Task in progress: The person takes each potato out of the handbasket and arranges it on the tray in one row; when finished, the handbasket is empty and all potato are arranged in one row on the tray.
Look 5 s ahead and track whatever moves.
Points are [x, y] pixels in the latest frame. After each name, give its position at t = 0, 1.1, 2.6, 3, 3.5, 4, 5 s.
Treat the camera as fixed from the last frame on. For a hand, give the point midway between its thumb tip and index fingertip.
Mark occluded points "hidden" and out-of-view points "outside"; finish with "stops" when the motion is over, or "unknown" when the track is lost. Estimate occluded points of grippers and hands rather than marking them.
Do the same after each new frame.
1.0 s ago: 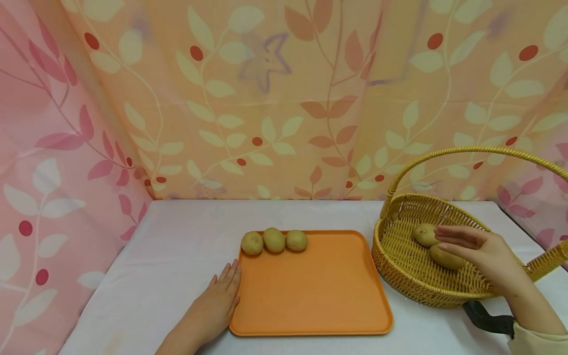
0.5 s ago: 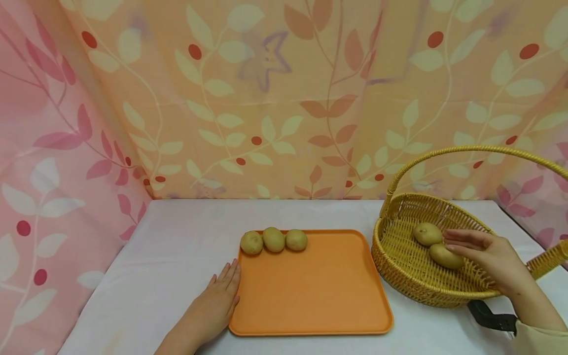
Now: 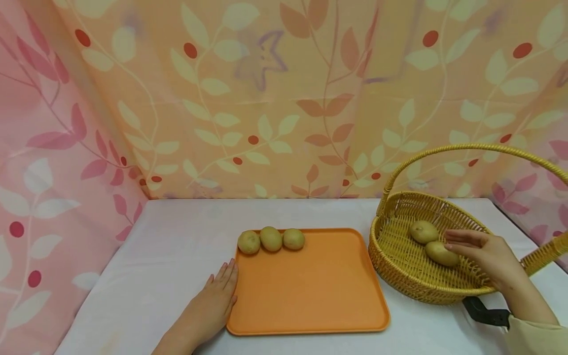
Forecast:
oval yellow-brown potato: [441, 253] [434, 261] [432, 255] [431, 242] [421, 235] [400, 230] [345, 224]
right hand: [445, 240] [437, 256] [432, 252] [432, 240] [423, 234] [402, 229] [346, 223]

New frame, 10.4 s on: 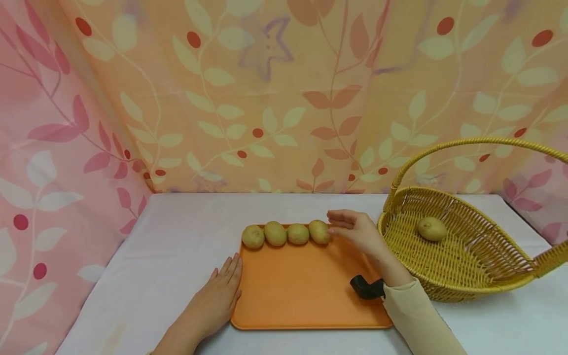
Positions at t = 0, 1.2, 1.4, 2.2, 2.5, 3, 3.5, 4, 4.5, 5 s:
right hand: [328, 222] [382, 201] [397, 203] [433, 202] [436, 205] [437, 211] [432, 220] [427, 230] [426, 233] [425, 226]

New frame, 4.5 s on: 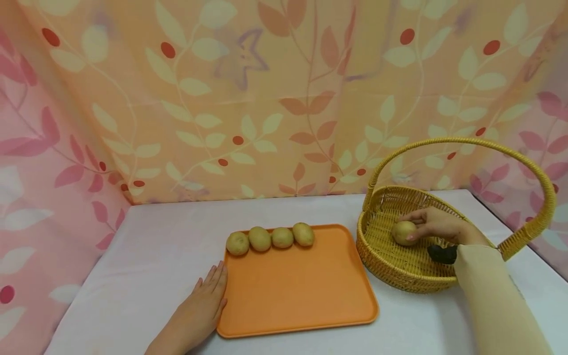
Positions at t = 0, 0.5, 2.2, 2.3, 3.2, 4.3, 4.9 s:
oval yellow-brown potato: [406, 233] [402, 223] [360, 221] [358, 222] [327, 230] stops
right hand: [403, 229] [401, 222] [357, 222] [353, 223] [321, 228] [324, 225] [323, 220]

